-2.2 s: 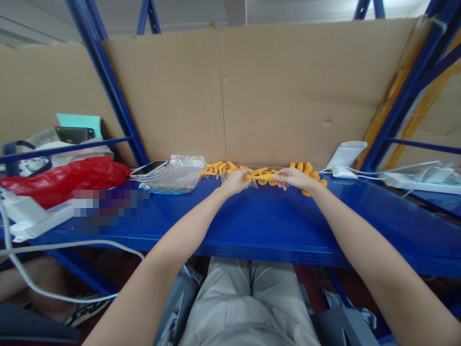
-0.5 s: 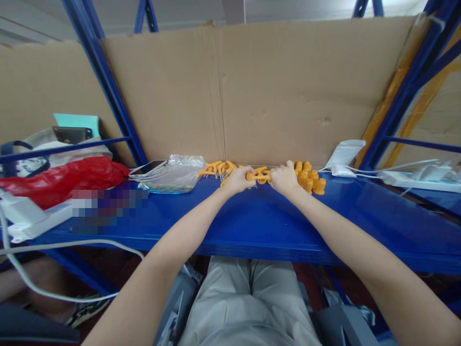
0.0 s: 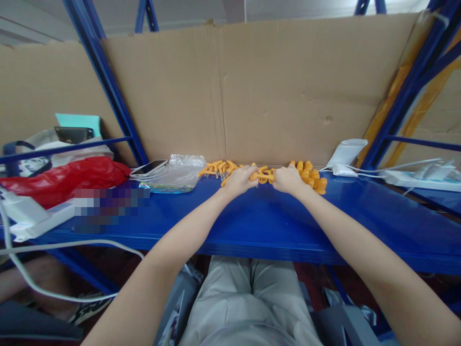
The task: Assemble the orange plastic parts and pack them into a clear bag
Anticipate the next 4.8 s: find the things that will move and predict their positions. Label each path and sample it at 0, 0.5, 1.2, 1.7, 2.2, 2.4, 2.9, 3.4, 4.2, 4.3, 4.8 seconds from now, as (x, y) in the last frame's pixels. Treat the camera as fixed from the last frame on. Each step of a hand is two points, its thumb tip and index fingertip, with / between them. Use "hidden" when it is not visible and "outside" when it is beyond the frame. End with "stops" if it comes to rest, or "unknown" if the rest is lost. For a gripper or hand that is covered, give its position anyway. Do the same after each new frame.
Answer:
orange plastic handle assembly: (264, 176) (264, 176) (260, 177) (263, 176) (264, 161) (271, 170) (270, 170) (269, 170) hidden hidden hidden
left hand: (255, 179)/(258, 173) (254, 179)/(258, 172) (253, 182)/(255, 176) (253, 179)/(256, 173) (246, 174)/(245, 154) (248, 177)/(251, 162) (252, 182)/(257, 171) (254, 186)/(258, 178) (254, 188)/(255, 184) stops
right hand: (273, 178)/(274, 178) (270, 179)/(270, 180) (273, 177)/(272, 178) (269, 177)/(269, 176) (271, 169)/(270, 162) (274, 172)/(278, 169) (274, 175)/(269, 171) (267, 180)/(262, 177) (270, 176)/(264, 177) stops

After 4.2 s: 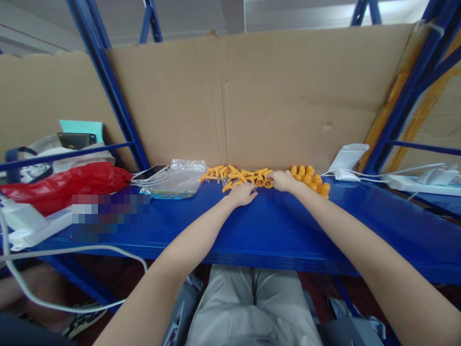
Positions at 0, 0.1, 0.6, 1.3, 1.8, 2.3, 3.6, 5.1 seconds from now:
left hand: (256, 193)/(257, 189) (255, 192)/(258, 190) (254, 191)/(256, 191) (251, 184)/(254, 186) (250, 180)/(255, 182) (251, 177)/(255, 178) (253, 182)/(257, 181) (253, 189)/(248, 186)
right hand: (272, 181)/(266, 182) (271, 181)/(265, 181) (271, 180)/(268, 180) (262, 185)/(255, 182) (255, 182)/(254, 180) (256, 179)/(254, 179) (257, 180)/(256, 182) (267, 172)/(265, 173)

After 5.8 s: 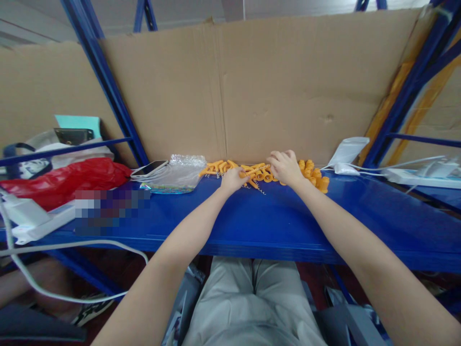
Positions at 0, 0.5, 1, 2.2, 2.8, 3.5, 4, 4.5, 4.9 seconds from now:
orange plastic lever piece: (245, 175) (247, 177) (247, 177) (247, 177) (247, 176) (246, 176) (251, 176) (253, 177) (256, 177)
right hand: (271, 163)/(265, 160) (295, 172)/(291, 172) (291, 178)/(291, 172) unknown

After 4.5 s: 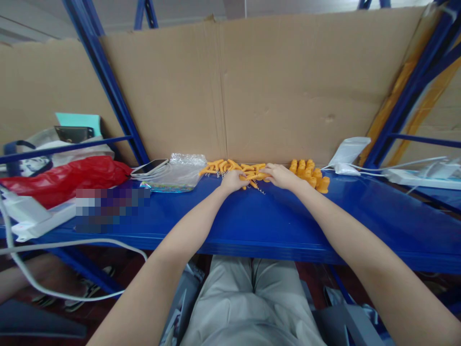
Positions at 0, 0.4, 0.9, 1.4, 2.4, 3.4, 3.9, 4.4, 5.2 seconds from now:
right hand: (266, 178)/(258, 172) (266, 178)/(264, 167) (268, 177)/(268, 170) (263, 169)/(267, 173) (262, 182)/(264, 178) (264, 180)/(265, 179) (267, 178)/(268, 176) stops

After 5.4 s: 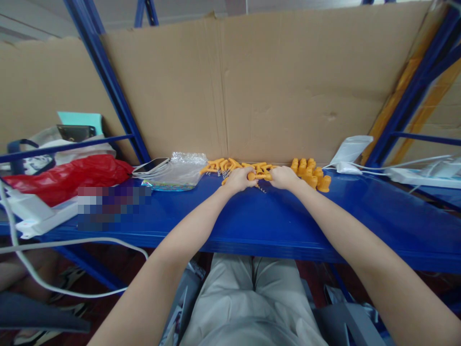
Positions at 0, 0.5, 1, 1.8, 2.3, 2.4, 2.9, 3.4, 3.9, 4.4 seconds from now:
orange plastic lever piece: (259, 176) (257, 178) (259, 176) (258, 176) (261, 175) (261, 175) (260, 163) (276, 160) (274, 166) (272, 166)
left hand: (256, 182)/(254, 176) (258, 186)/(255, 178) (256, 183)/(256, 175) (253, 182)/(253, 175) (250, 178)/(254, 171) (250, 177)/(255, 171) (249, 174)/(253, 160) (252, 182)/(257, 174) (254, 184)/(254, 181) (255, 183)/(247, 175)
right hand: (270, 177)/(270, 176) (270, 177)/(270, 176) (269, 179)/(270, 178) (266, 179)/(268, 176) (264, 179)/(268, 178) (264, 180)/(267, 178) (268, 171)/(270, 170) (276, 160)/(276, 163) (274, 168)/(274, 164) (274, 170)/(276, 162)

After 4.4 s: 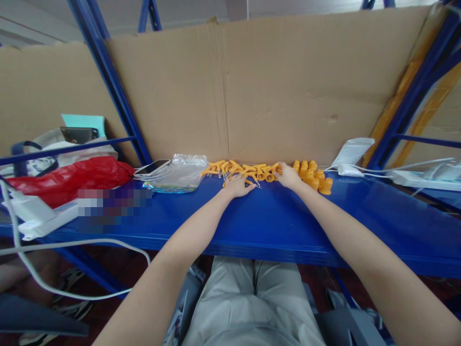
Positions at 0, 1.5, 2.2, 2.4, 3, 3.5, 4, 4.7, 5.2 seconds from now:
orange plastic cap: hidden hidden hidden hidden hidden (291, 184) (290, 182) (284, 178) (281, 177)
left hand: (256, 185)/(249, 177) (254, 182)/(255, 185) (258, 183)/(258, 177) (257, 178)/(259, 169) (261, 180)/(266, 179) (264, 182)/(267, 173) (266, 182)/(269, 173) (265, 182)/(270, 173) (262, 181)/(265, 171)
right hand: (276, 172)/(277, 164) (277, 174)/(273, 168) (275, 178)/(270, 174) (275, 177)/(271, 175) (280, 170)/(275, 168) (279, 170)/(274, 170) (284, 178)/(284, 177) (282, 179)/(277, 173) (284, 178)/(279, 173)

